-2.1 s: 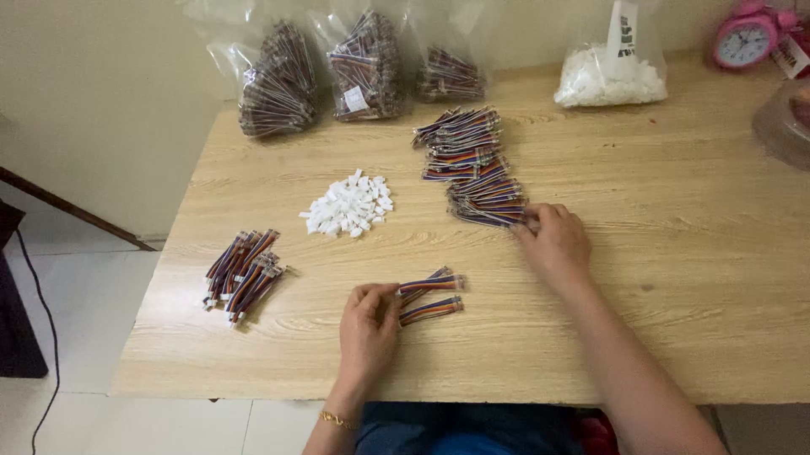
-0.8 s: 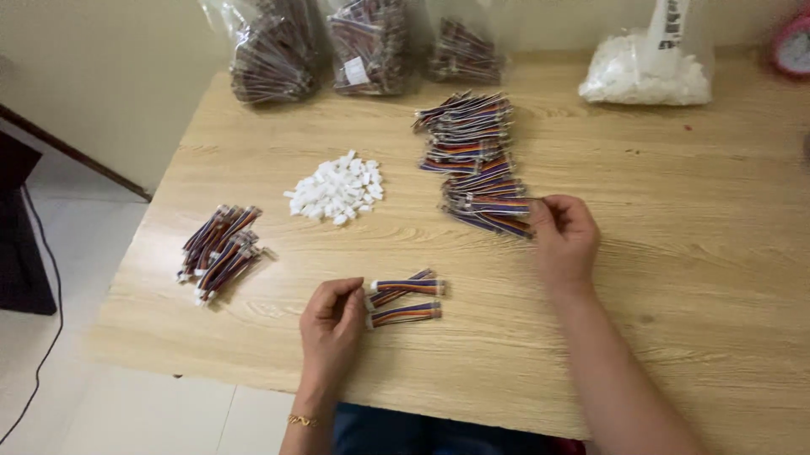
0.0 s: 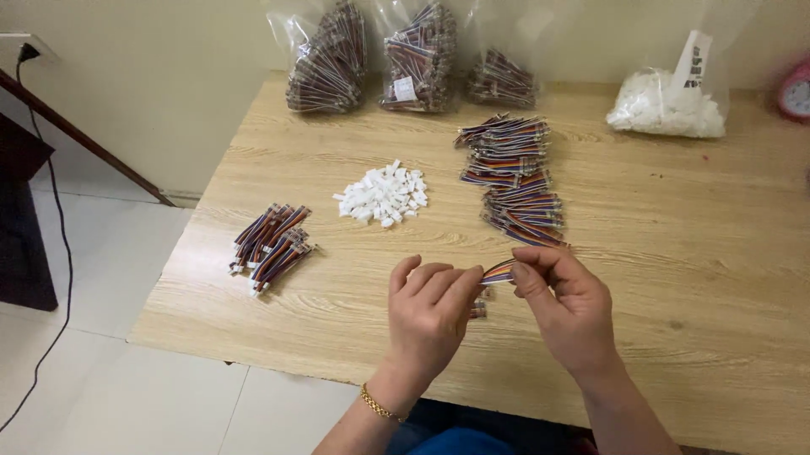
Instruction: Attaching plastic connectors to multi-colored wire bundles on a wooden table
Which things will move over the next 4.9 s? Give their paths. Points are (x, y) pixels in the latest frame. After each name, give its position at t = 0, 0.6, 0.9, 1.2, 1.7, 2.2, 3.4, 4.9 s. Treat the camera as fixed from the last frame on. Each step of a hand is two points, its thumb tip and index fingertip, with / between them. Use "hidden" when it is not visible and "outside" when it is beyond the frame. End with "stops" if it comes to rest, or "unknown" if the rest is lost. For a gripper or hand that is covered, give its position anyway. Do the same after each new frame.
multi-colored wire bundle: (497, 272) (501, 278) (494, 276) (491, 276) (490, 272) (477, 293) (480, 290) (474, 286)
left hand: (481, 280)/(480, 271) (497, 291)/(501, 295) (488, 289)/(490, 294) (482, 289)/(484, 295) (464, 286)/(468, 294) (471, 297)/(471, 298) (391, 228)/(389, 222) (441, 281)/(453, 268)
right hand: (517, 269)/(515, 255) (518, 264)/(516, 257) (511, 263)/(510, 255) (506, 266)/(505, 251) (520, 260)/(521, 239) (480, 302)/(478, 298) (480, 295)/(482, 305) (476, 293)/(475, 305)

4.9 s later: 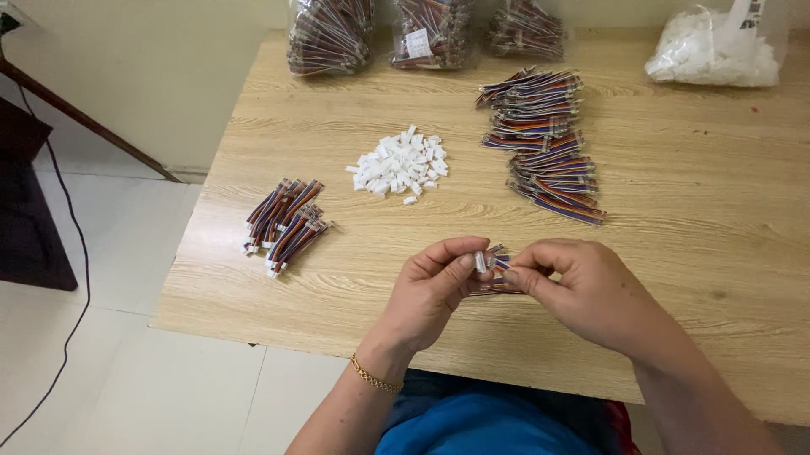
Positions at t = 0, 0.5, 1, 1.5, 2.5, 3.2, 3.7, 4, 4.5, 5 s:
left hand: (470, 259)/(483, 245) (473, 262)/(483, 247) (481, 272)/(495, 251) (470, 264)/(481, 245) (473, 268)/(487, 252) (472, 269)/(488, 251) (472, 266)/(487, 251) (474, 269)/(489, 253) (479, 271)/(492, 255) (481, 271)/(493, 256)
right hand: (512, 273)/(511, 285) (509, 272)/(508, 284) (511, 269)/(509, 278) (519, 267)/(518, 279) (504, 282)/(514, 298) (503, 282)/(511, 296) (510, 279)/(514, 294) (508, 276)/(512, 291) (507, 278)/(526, 296) (509, 281)/(518, 290)

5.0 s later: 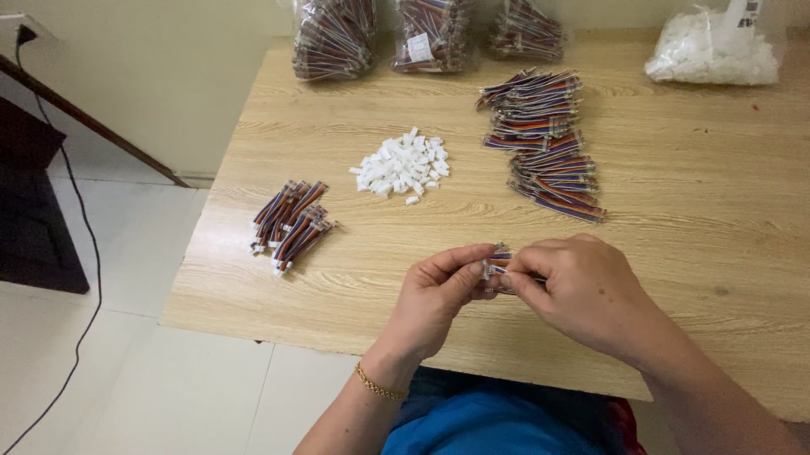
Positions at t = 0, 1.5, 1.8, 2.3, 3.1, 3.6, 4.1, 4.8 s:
multi-colored wire bundle: (505, 272) (520, 346) (507, 328) (495, 298) (488, 290) (485, 293) (487, 290) (486, 286)
white plastic connector: (486, 270) (489, 337) (477, 324) (470, 296) (462, 289) (464, 294) (463, 291) (469, 286)
left hand: (480, 267)/(493, 251) (484, 335)/(491, 317) (474, 325)/(480, 304) (465, 294)/(471, 276) (459, 286)/(464, 271) (465, 291)/(470, 276) (464, 290)/(467, 273) (470, 287)/(474, 268)
right hand: (508, 276)/(517, 285) (509, 345)/(524, 351) (502, 331)/(511, 334) (492, 300)/(501, 304) (480, 287)/(488, 293) (479, 289)/(491, 295) (483, 291)/(492, 295) (483, 280)/(498, 288)

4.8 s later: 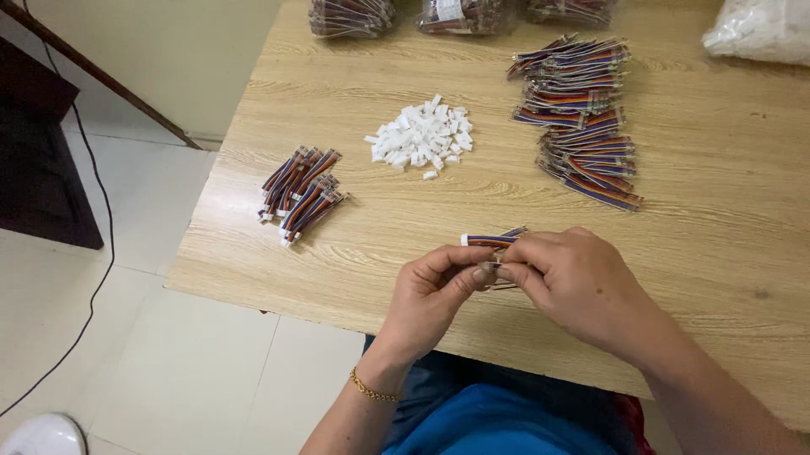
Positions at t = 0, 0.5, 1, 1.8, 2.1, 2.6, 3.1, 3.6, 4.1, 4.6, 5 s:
multi-colored wire bundle: (506, 269) (505, 274) (510, 276) (507, 276) (505, 274) (505, 274) (501, 277) (520, 243) (520, 243) (518, 246) (525, 223)
white plastic connector: (487, 268) (481, 271) (485, 273) (485, 273) (485, 270) (487, 271) (485, 274) (473, 232) (475, 231) (474, 234) (480, 209)
left hand: (489, 269)/(494, 249) (483, 273)/(488, 256) (487, 276)/(493, 261) (486, 275)/(493, 258) (488, 272)/(493, 256) (489, 274)/(493, 260) (486, 275)/(492, 262) (455, 231)/(462, 212) (465, 250)/(473, 246) (469, 247)/(476, 251) (472, 241)/(476, 256)
right hand: (503, 263)/(519, 273) (499, 272)/(514, 277) (505, 272)/(513, 277) (504, 268)/(513, 275) (501, 267)/(516, 276) (502, 268)/(515, 278) (496, 267)/(508, 280) (536, 254)/(533, 272) (539, 252)/(541, 268) (535, 257)/(542, 269) (539, 239)/(534, 249)

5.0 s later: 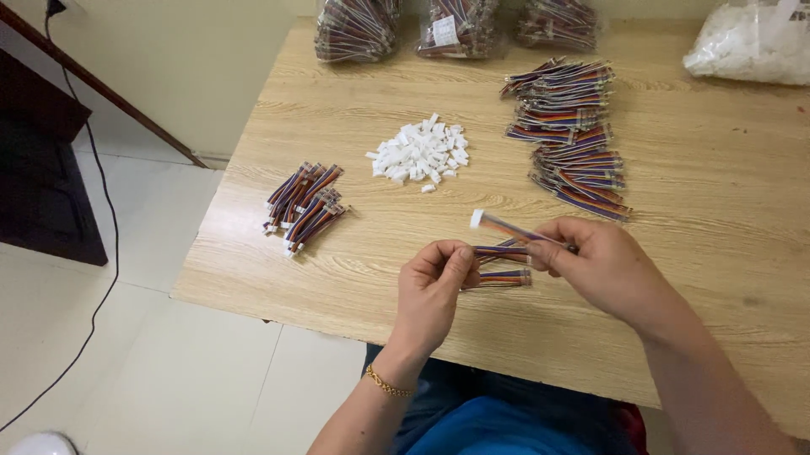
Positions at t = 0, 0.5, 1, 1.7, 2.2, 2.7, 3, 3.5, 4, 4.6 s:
multi-colored wire bundle: (519, 233) (511, 255) (519, 259) (508, 260) stops
white plastic connector: (476, 219) (483, 245) (491, 253) (483, 254) (483, 266) (485, 269) stops
left hand: (468, 249)/(472, 263) (481, 260)/(485, 260) (471, 255)/(480, 258) (480, 261)/(483, 256) (478, 272)/(486, 254) (481, 272)/(487, 255) (483, 273)/(490, 255) (487, 273)/(491, 255) stops
right hand: (533, 247)/(529, 257) (499, 262)/(501, 269) (506, 272)/(509, 276) (506, 295)/(507, 297) (507, 281)/(513, 286) (509, 282)/(516, 287) (510, 281)/(519, 287) (511, 280)/(518, 289) (510, 277)/(515, 288) (506, 274)/(513, 281)

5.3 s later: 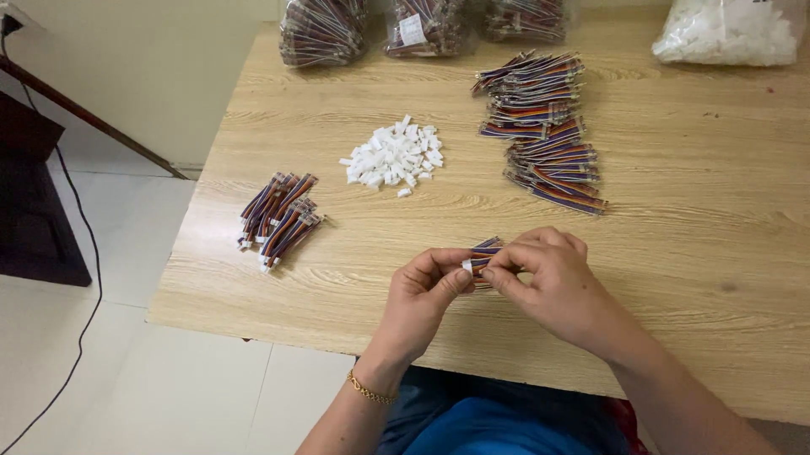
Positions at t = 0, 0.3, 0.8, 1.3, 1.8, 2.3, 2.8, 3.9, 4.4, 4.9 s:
white plastic connector: (467, 267) (469, 270) (470, 272) (466, 271) (463, 269) (466, 270) (461, 261) (443, 254) hidden hidden
multi-colored wire bundle with white end: hidden hidden hidden hidden hidden hidden hidden (571, 190) (579, 202) (508, 283)
left hand: (468, 273)/(469, 256) (470, 275)/(470, 258) (473, 278)/(477, 259) (468, 279)/(469, 259) (461, 276)/(462, 256) (467, 279)/(466, 258) (462, 270)/(462, 251) (433, 271)/(433, 252) (456, 263)/(458, 245) (481, 292)/(493, 270)
right hand: (489, 270)/(496, 279) (487, 274)/(493, 282) (495, 273)/(492, 284) (486, 274)/(488, 277) (481, 275)/(484, 279) (481, 274)/(488, 277) (485, 275)/(487, 272) (582, 201)/(602, 189) (610, 202)/(615, 184) (523, 275)/(523, 271)

